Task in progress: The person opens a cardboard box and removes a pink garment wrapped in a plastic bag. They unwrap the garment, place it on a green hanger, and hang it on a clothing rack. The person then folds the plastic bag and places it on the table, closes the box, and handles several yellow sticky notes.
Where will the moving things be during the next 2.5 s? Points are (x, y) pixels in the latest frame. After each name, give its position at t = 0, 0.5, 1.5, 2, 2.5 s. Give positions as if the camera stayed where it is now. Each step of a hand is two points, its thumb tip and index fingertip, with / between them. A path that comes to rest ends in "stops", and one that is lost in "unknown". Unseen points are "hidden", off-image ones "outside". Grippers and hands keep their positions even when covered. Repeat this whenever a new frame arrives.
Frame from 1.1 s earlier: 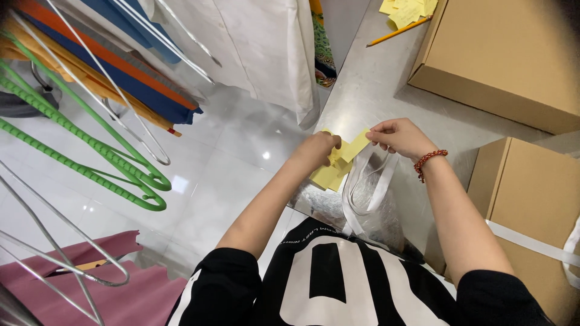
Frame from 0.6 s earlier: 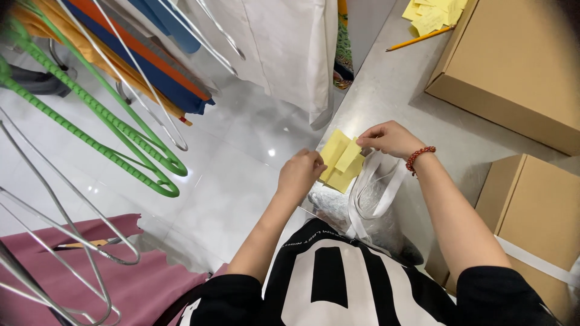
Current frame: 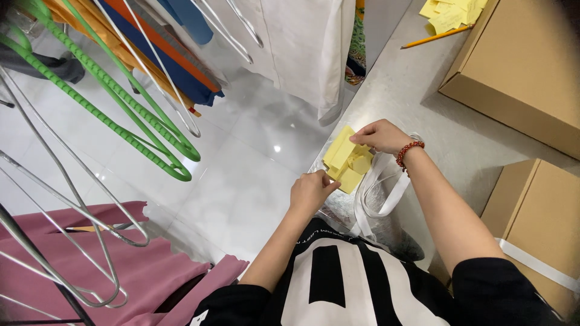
white box-tying ribbon: (542, 267) (542, 267) outside outside outside
left hand: (339, 185)/(326, 188) (340, 185)/(324, 192) outside outside outside
right hand: (353, 141)/(354, 141) (357, 144)/(359, 145) outside outside outside

